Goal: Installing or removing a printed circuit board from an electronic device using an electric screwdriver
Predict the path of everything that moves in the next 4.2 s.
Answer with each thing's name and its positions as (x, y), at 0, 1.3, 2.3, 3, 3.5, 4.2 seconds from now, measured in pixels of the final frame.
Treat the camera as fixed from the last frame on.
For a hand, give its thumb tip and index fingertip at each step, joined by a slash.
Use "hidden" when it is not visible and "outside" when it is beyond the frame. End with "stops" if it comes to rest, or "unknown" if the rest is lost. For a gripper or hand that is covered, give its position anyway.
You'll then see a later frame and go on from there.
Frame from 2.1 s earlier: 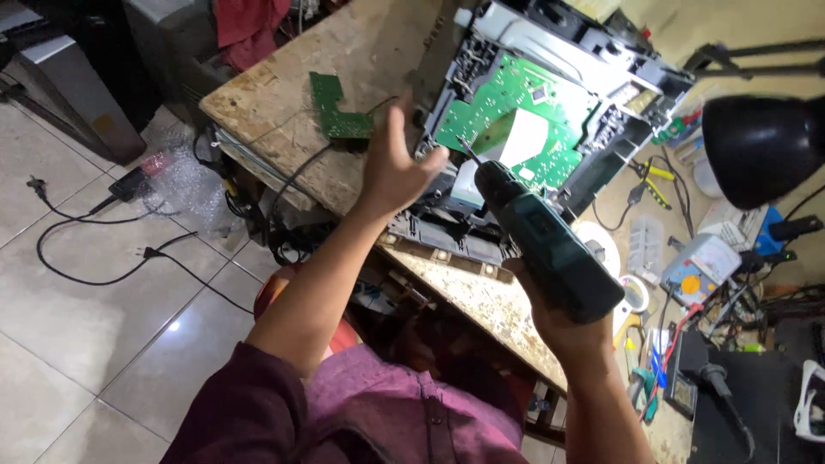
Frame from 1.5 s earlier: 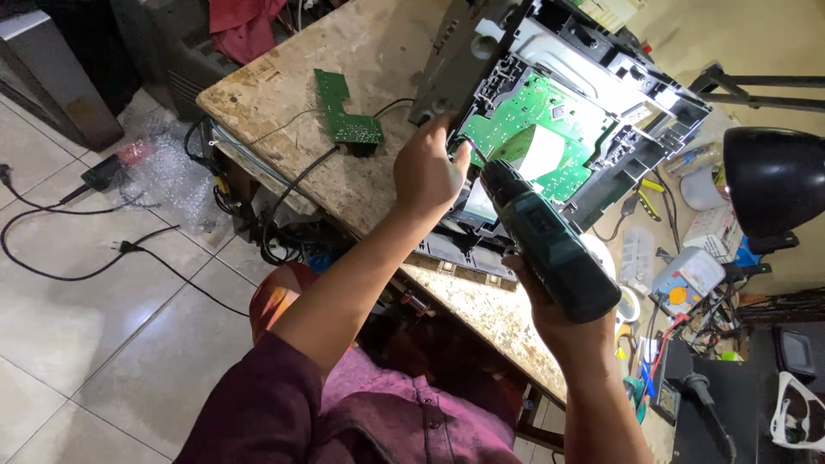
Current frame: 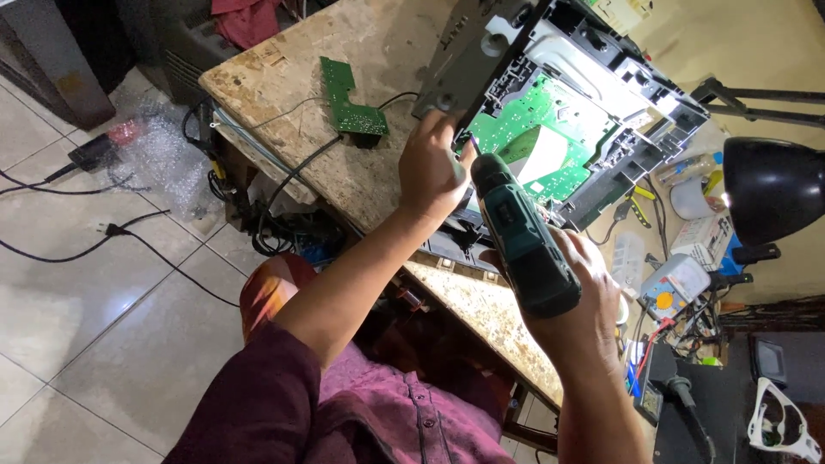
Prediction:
left hand: (469, 142)/(458, 124) (530, 223)/(527, 212) (516, 306)/(519, 297) (500, 304)/(519, 301) (550, 252)/(569, 225) (465, 126)/(452, 107)
right hand: (493, 265)/(532, 238) (588, 416)/(593, 403) (597, 419)/(613, 398) (590, 420)/(584, 405) (607, 383)/(613, 392) (623, 261)/(638, 263)

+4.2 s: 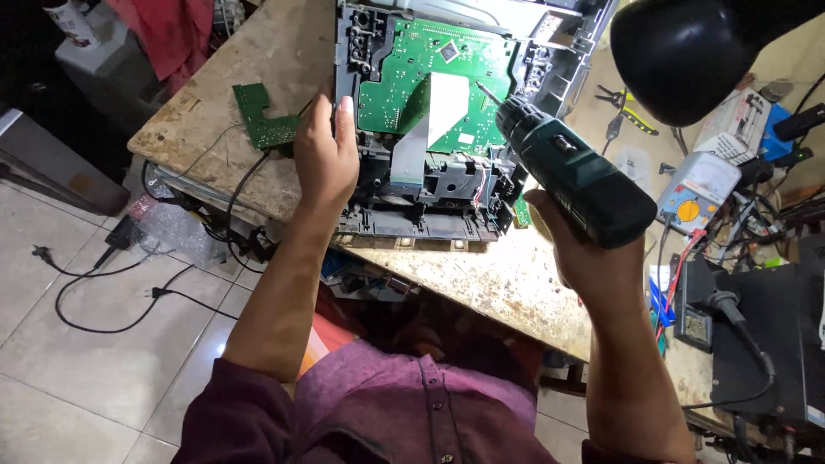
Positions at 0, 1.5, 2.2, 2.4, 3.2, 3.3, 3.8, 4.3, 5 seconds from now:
left hand: (347, 107)/(335, 92) (345, 111)/(338, 95) (346, 105)/(340, 122) (354, 113)/(343, 122) (473, 223)/(471, 202) (498, 244)/(503, 226) (512, 278)/(519, 269) (513, 268)/(517, 262) (482, 261)/(484, 267)
right hand: (527, 194)/(544, 190) (514, 180)/(543, 178) (576, 235)/(601, 214) (626, 285)/(641, 262) (623, 301)/(651, 303) (629, 326)/(647, 335) (601, 350)/(610, 367) (609, 364)/(622, 372) (608, 357)/(613, 334)

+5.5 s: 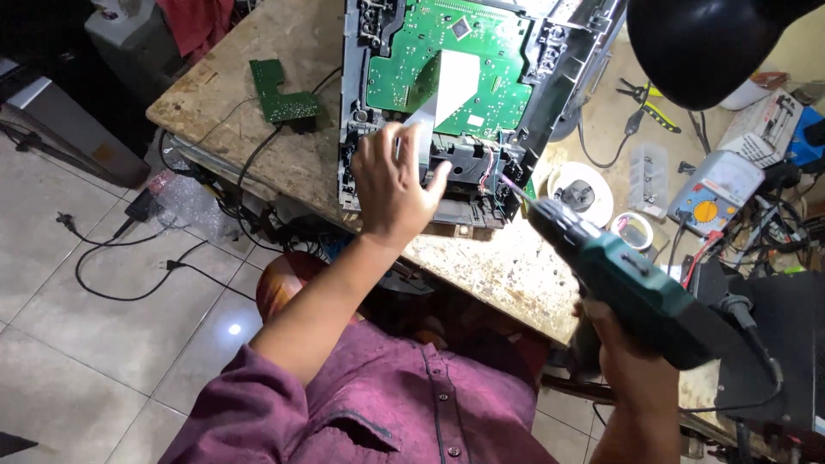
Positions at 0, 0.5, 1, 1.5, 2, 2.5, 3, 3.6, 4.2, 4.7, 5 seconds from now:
white flat ribbon cable: (441, 98) (452, 88) (440, 64) (433, 58) (441, 98) (441, 98) (441, 98) (441, 98) (441, 98) (444, 91) (440, 69)
left hand: (448, 160)/(415, 128) (412, 98)/(408, 103) (434, 41)/(429, 32) (440, 27)/outside (442, 132)/(436, 119) (441, 207)/(450, 200) (437, 227)/(433, 213) (448, 257)/(447, 254) (452, 181)/(422, 120) (417, 100)/(404, 103) (432, 62)/(419, 56)
right hand: (593, 304)/(589, 295) (502, 246)/(527, 231) (489, 229)/(516, 222) (489, 225)/(511, 215) (550, 308)/(560, 316) (566, 346)/(559, 333) (561, 350)/(553, 336) (606, 337)/(552, 323) (607, 307)/(609, 286) (540, 291)/(551, 275) (497, 259)/(521, 242)

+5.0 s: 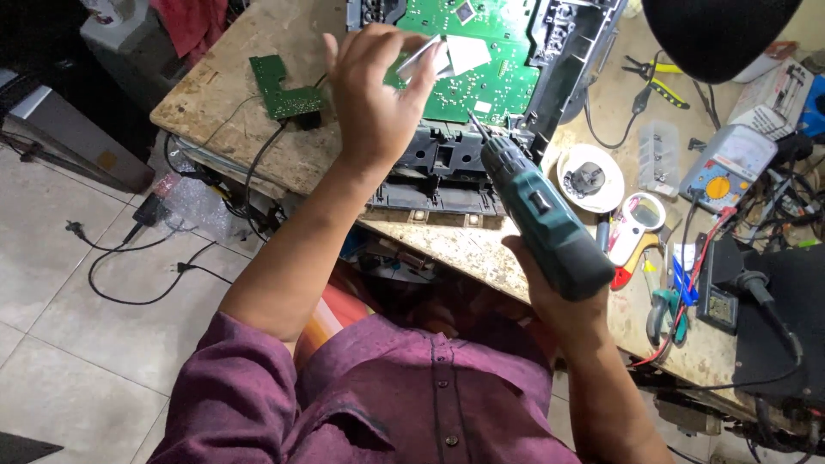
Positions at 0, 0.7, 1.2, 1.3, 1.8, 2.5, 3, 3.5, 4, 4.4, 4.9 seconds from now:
white flat ribbon cable: (445, 57) (442, 39) (436, 52) (437, 52) (443, 49) (456, 72) (440, 96) stops
left hand: (436, 50)/(421, 45) (447, 28)/(432, 33) (434, 33)/(422, 38) (434, 31)/(421, 37) (441, 29)/(428, 37) (443, 69)/(434, 68) (482, 193)/(470, 189) (535, 242)/(530, 243) (500, 204)/(505, 212) (471, 187)/(479, 188) (441, 134)/(458, 134)
right hand: (509, 247)/(531, 229) (488, 213)/(510, 193) (485, 205)/(515, 202) (485, 202)/(516, 197) (482, 199)/(515, 182) (562, 255)/(583, 253) (624, 338)/(647, 323) (640, 345)/(634, 347) (619, 331)/(635, 321) (599, 310)/(611, 303) (556, 268)/(556, 270)

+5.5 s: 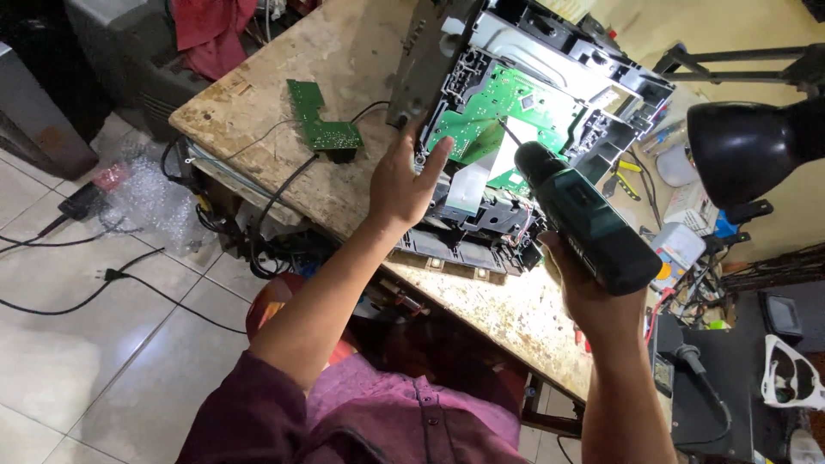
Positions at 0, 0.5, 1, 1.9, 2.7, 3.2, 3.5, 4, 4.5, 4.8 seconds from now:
left hand: (453, 140)/(427, 121) (433, 136)/(429, 115) (437, 136)/(432, 114) (435, 138)/(433, 134) (528, 299)/(530, 301) (553, 311)/(548, 302) (539, 292)/(537, 298) (509, 276)/(511, 281) stops
right hand: (540, 238)/(561, 238) (538, 230)/(558, 219) (538, 221)/(561, 213) (570, 263)/(583, 268) (648, 423)/(628, 436) (653, 411)/(633, 420) (607, 411)/(613, 400) (587, 397)/(601, 386) (581, 395)/(601, 377) (573, 398)/(590, 368)

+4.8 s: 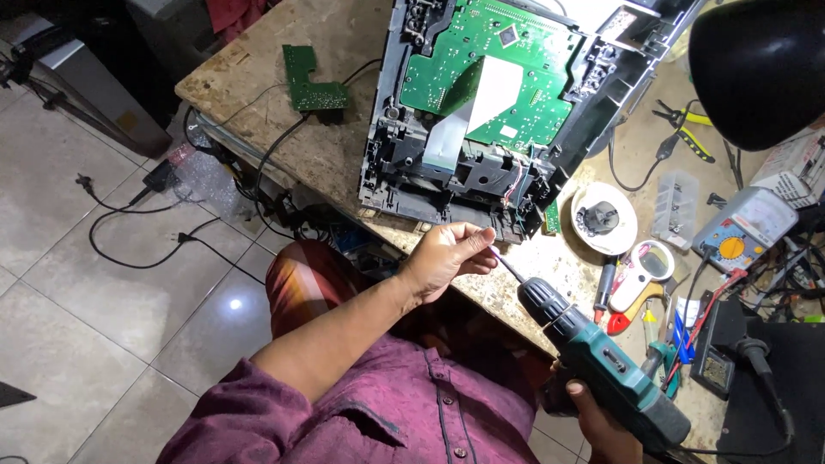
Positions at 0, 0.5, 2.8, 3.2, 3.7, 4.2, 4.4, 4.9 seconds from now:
white flat ribbon cable: (472, 111) (472, 111) (514, 53) (488, 103) stops
left hand: (489, 235)/(493, 243) (457, 184)/(466, 184) (475, 5)/outside (459, 109)/(499, 93) (522, 220)/(522, 191) (526, 210)/(533, 212) (523, 209)/(531, 209) (514, 204)/(524, 202)
right hand: (574, 379)/(604, 350) (600, 364)/(598, 348) (527, 232)/(558, 207) (571, 317)/(603, 301) (605, 382)/(610, 365) (610, 381)/(603, 368) (609, 380)/(607, 361) (582, 372)/(587, 350)

